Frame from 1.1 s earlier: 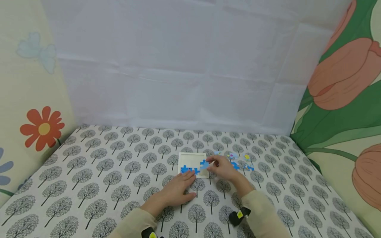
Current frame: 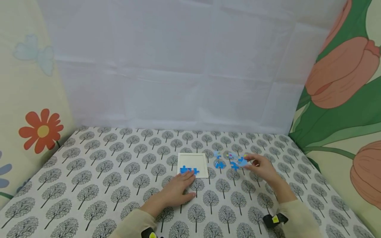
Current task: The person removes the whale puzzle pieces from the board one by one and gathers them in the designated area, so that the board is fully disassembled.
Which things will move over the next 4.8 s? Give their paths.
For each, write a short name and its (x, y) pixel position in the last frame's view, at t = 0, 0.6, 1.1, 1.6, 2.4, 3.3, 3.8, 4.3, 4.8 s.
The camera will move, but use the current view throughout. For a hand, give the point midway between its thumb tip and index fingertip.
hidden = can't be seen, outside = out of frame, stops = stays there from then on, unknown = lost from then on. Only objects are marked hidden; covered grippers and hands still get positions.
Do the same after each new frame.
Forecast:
light blue corner puzzle piece: (242, 162) (252, 170) (253, 176) stops
right hand: (231, 161) (240, 169) (240, 174) (240, 175) (240, 176) (232, 164) (208, 160) (188, 163) (182, 169)

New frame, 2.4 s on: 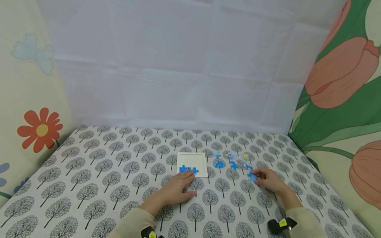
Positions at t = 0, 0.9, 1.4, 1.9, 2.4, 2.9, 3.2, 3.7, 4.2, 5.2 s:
left hand: (183, 182) (181, 180) (176, 177) (174, 178) unknown
right hand: (240, 176) (232, 163) (207, 159) (187, 162) (181, 168) stops

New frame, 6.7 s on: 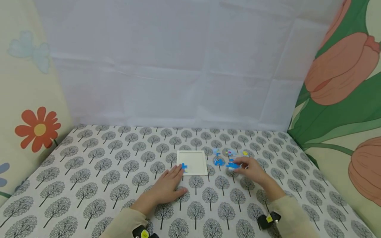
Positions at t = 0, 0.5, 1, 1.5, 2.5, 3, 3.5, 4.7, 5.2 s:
wide blue edge puzzle piece: (233, 166) (236, 171) stops
right hand: (220, 165) (224, 170) (223, 172) (224, 172) (214, 157) (191, 157) (175, 164) (172, 167) (172, 168)

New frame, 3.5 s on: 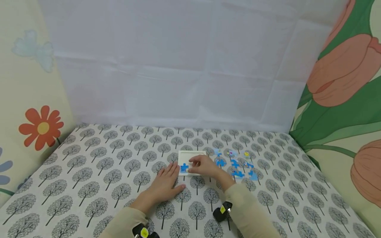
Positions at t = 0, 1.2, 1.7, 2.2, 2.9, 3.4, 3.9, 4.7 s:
bright blue corner puzzle piece: (184, 168) (185, 167) (184, 167) (185, 166) (198, 162) (214, 162) (220, 166) (221, 173)
right hand: (176, 164) (173, 167) (173, 168) (175, 166) (188, 162) (203, 163) (209, 168) (209, 172)

